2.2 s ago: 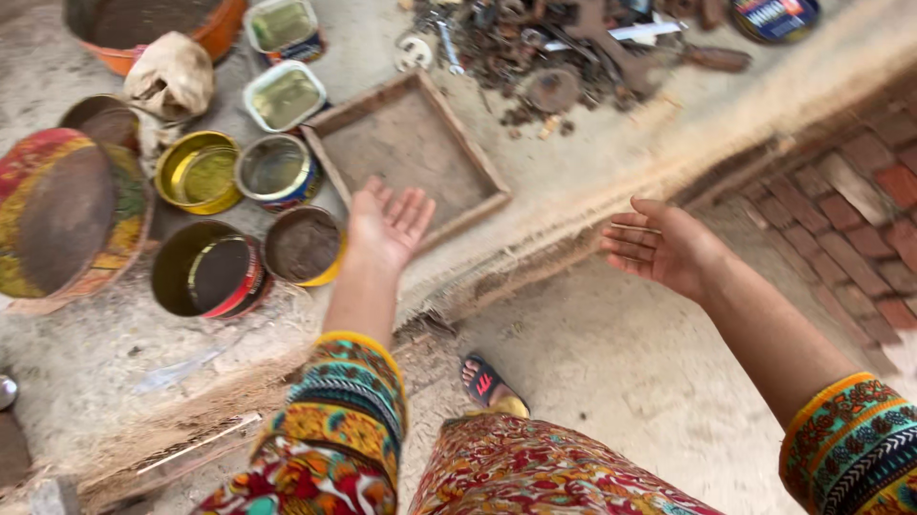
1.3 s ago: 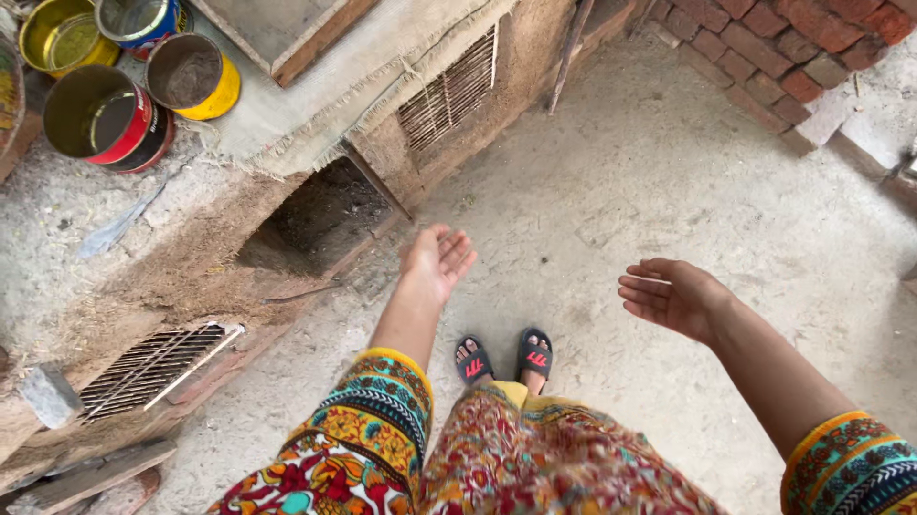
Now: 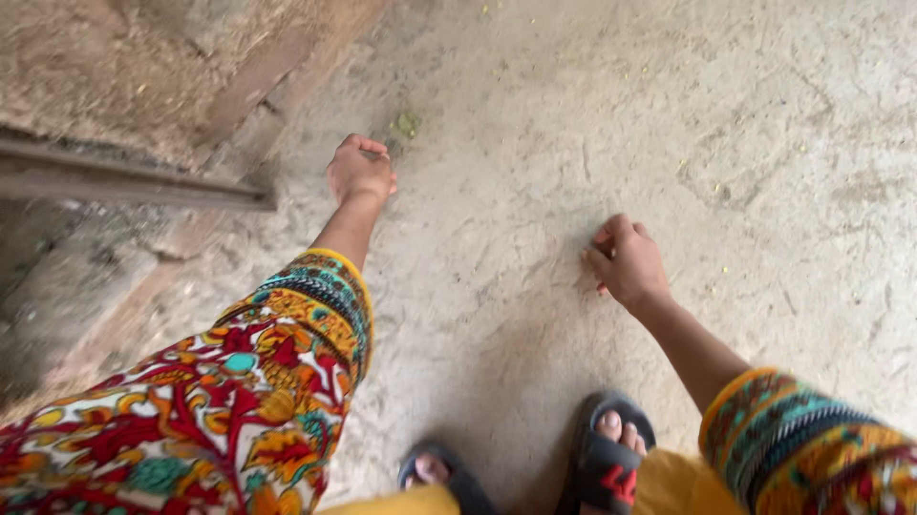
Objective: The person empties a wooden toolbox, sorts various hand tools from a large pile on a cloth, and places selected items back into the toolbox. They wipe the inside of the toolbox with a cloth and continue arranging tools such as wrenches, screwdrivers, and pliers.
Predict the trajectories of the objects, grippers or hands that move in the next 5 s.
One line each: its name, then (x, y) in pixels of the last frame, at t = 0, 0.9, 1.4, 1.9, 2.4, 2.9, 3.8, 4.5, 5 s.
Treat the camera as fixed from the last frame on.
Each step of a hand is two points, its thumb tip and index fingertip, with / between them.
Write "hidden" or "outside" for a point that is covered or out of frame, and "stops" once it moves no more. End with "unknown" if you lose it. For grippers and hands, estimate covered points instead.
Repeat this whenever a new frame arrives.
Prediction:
small rusty metal bits: (608, 252) (548, 208) (571, 252) (523, 163) hidden hidden hidden hidden hidden
left hand: (384, 158)/(381, 153) (380, 141)/(375, 150) (556, 240)/(564, 217) (502, 138)/(523, 113) outside outside unknown
right hand: (586, 253)/(602, 238) (550, 183)/(532, 181) (715, 239)/(697, 188) unknown

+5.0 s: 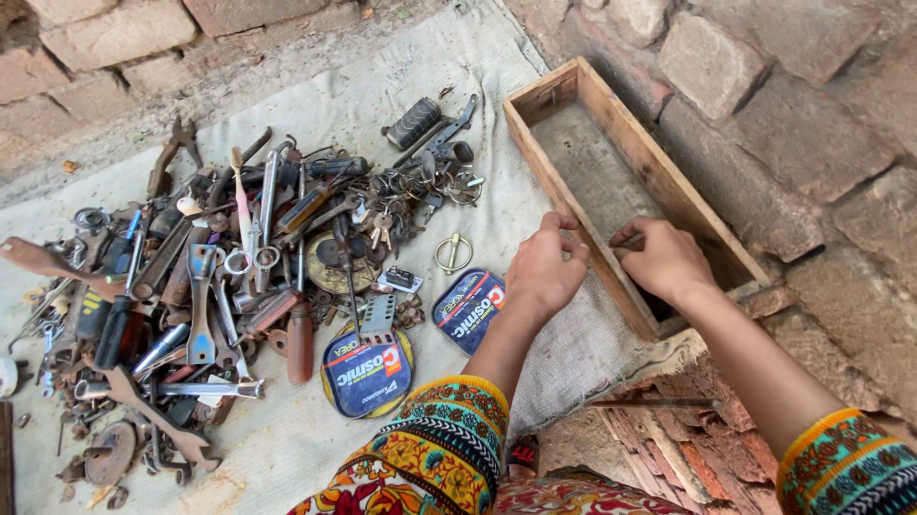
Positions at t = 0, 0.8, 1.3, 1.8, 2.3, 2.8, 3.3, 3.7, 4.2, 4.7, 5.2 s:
brown-handled screwdriver: (652, 298) hidden hidden hidden hidden (661, 267) stops
dark-handled long screwdriver: (345, 255) (377, 252) (396, 250) (354, 247) (547, 190) (663, 165) (640, 240) (642, 219) (687, 245) stops
maroon-handled screwdriver: (266, 316) (297, 301) (317, 292) (297, 263) (357, 133) (586, 152) (612, 160) (627, 144) (667, 202) (691, 253) (698, 253)
left hand: (581, 250)/(569, 227) (374, 261)/(364, 259) (331, 305)/(309, 279) (312, 280)/(305, 262) (397, 157)/(373, 126) (558, 166)/(578, 139) (565, 164)/(611, 144) (588, 143)/(626, 128) (645, 196)/(677, 199) (671, 236)/(689, 248) (671, 234)/(677, 244)
right hand: (622, 256)/(619, 240) (398, 233)/(431, 245) (390, 238)/(415, 249) (400, 242)/(379, 260) (561, 167)/(559, 185) (644, 179)/(639, 165) (645, 285)/(610, 223) (690, 266)/(632, 232) (778, 215)/(731, 198) (757, 215)/(720, 194) (740, 228)/(724, 215)

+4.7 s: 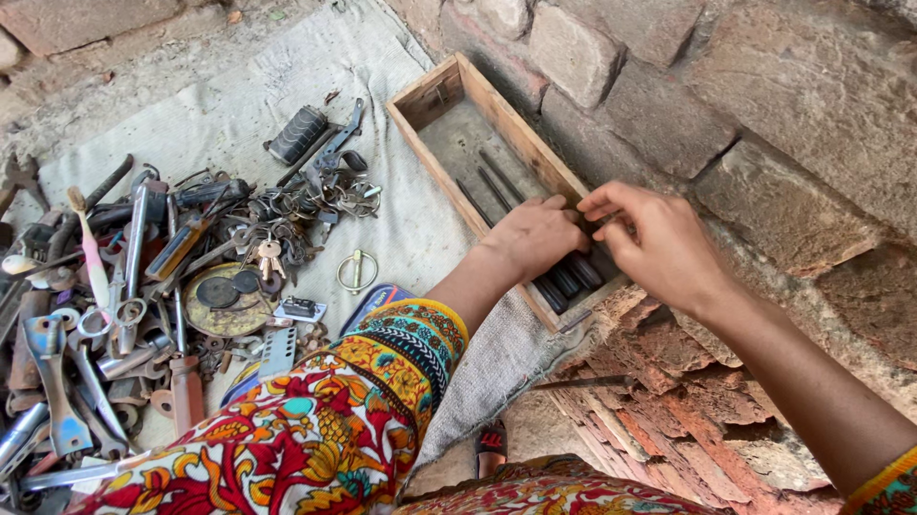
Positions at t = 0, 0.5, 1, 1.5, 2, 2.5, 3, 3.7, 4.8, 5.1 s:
maroon-handled screwdriver: (576, 263) (576, 266) (536, 334) stops
blue flat metal spanner: (56, 386) (56, 386) (56, 386) (56, 386) (55, 389) (27, 413) outside outside outside outside
left hand: (560, 246)/(579, 255) (559, 245)/(567, 253) (518, 243)/(538, 223) (217, 370)/(213, 343) (157, 397)/(136, 381) (109, 396)/(124, 394) (112, 406)/(146, 403) (64, 431)/(104, 433) (8, 454)/(10, 455) (28, 422)/(77, 427)
right hand: (620, 226)/(588, 207) (611, 239)/(599, 224) (571, 203)/(556, 193) (320, 328)/(306, 327) (159, 363)/(189, 360) (134, 349)/(160, 353) (139, 321)/(135, 340) (75, 368)/(92, 346) (218, 268)/(230, 228) (129, 388)/(136, 368)

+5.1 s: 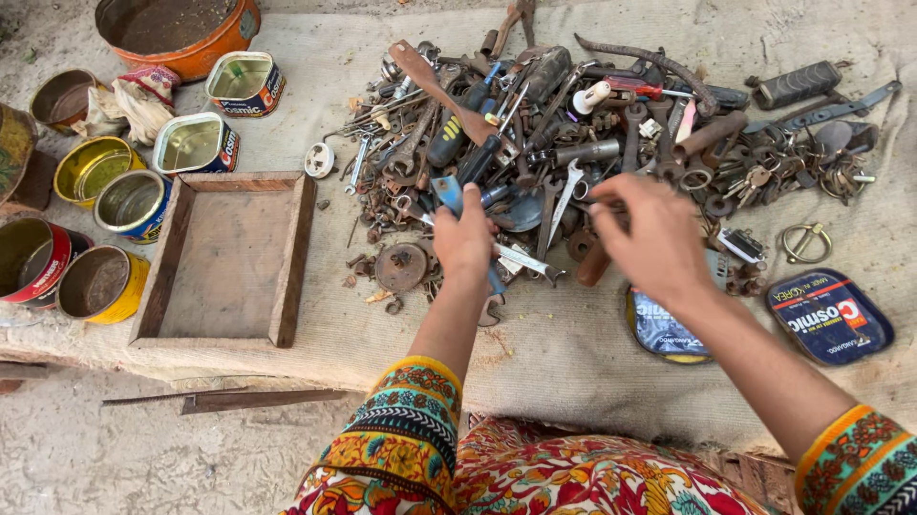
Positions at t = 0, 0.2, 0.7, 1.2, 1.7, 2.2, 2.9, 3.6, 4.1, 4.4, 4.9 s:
blue flat metal spanner: (461, 222) (508, 215) (569, 270) (557, 291) (498, 274) (636, 243) outside outside outside outside outside
thin dark metal tool: (546, 217) (555, 223) (569, 265) (553, 267) (512, 266) (645, 268) outside hidden hidden hidden hidden
left hand: (471, 184)/(475, 208) (516, 186)/(521, 204) (542, 225)/(563, 228) (539, 227)/(554, 253) (486, 252)/(492, 262) (648, 234)/(635, 235) outside outside outside/(910, 160) outside outside
right hand: (597, 207)/(596, 195) (563, 239)/(567, 237) (588, 294)/(596, 297) (563, 298)/(563, 313) (506, 289)/(508, 302) (654, 296)/(646, 291) outside outside outside outside outside

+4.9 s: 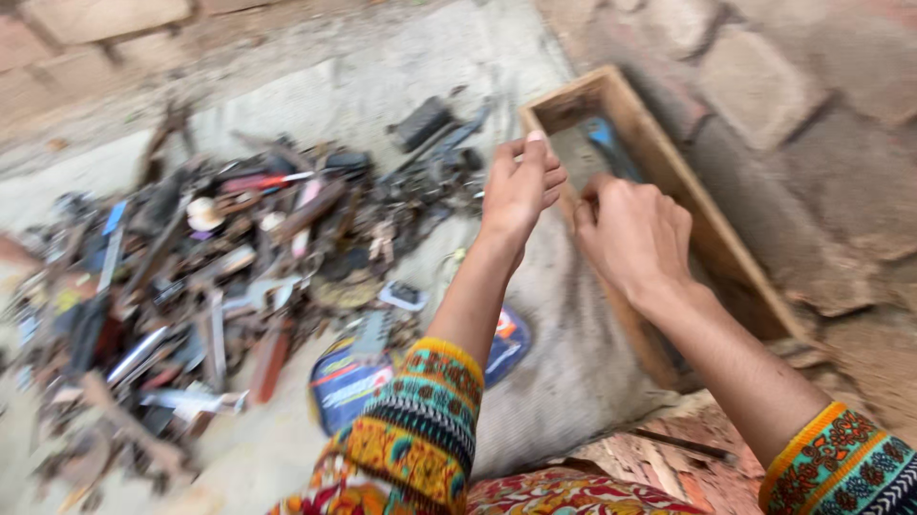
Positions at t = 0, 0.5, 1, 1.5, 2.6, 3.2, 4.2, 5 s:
long L-shaped iron rod: hidden hidden hidden (200, 186) (259, 107) (517, 196) (664, 259) (644, 275)
left hand: (536, 136)/(541, 148) (286, 272)/(304, 274) (157, 315)/(171, 302) (53, 250)/(63, 247) (82, 228)/(92, 220) (435, 282)/(449, 267) (550, 312)/(554, 287) (412, 327)/(417, 301)
right hand: (588, 204)/(595, 206) (353, 304)/(354, 296) (224, 319)/(226, 308) (229, 167)/(227, 162) (329, 97)/(339, 119) (605, 236)/(599, 267) (701, 276)/(689, 298) (480, 323)/(482, 307)

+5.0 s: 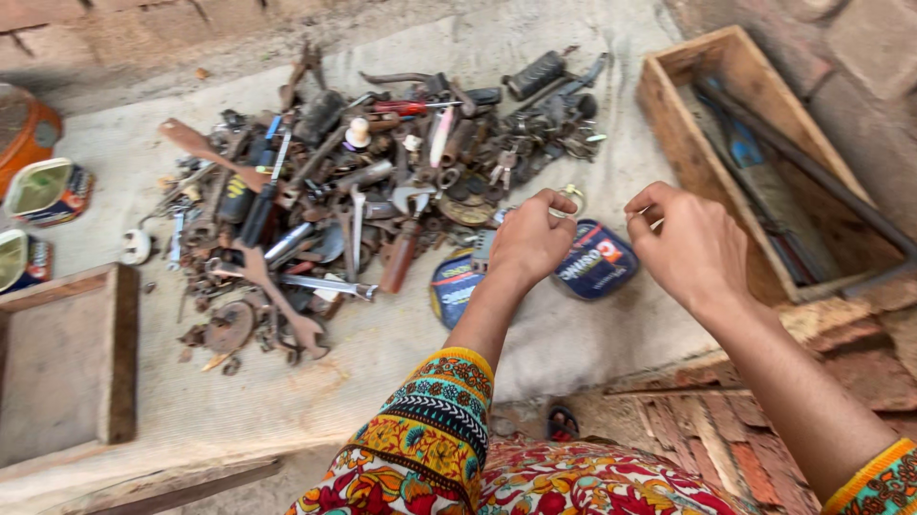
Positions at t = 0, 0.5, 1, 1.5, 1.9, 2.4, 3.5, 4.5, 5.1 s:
grey flat metal strip with holes: (569, 89) (569, 89) (580, 84) (573, 83) outside (384, 182) (335, 238) (231, 238) (230, 176)
black-handled screwdriver: (262, 205) (262, 205) (262, 205) (262, 205) (262, 205) (262, 205) (262, 205) (262, 205) (236, 178)
left hand: (567, 225)/(568, 209) (482, 167)/(483, 158) (437, 144)/(439, 138) (448, 140)/(451, 137) (498, 117)/(510, 123) (369, 154)/(371, 145) (341, 213)/(347, 216) (277, 246)/(250, 242) (287, 203)/(227, 186)
right hand: (637, 222)/(635, 212) (529, 115)/(531, 114) (507, 137)/(512, 125) (539, 111)/(539, 108) outside (449, 155)/(432, 155) (482, 186)/(468, 152) (354, 231)/(341, 170) (307, 208)/(288, 147)

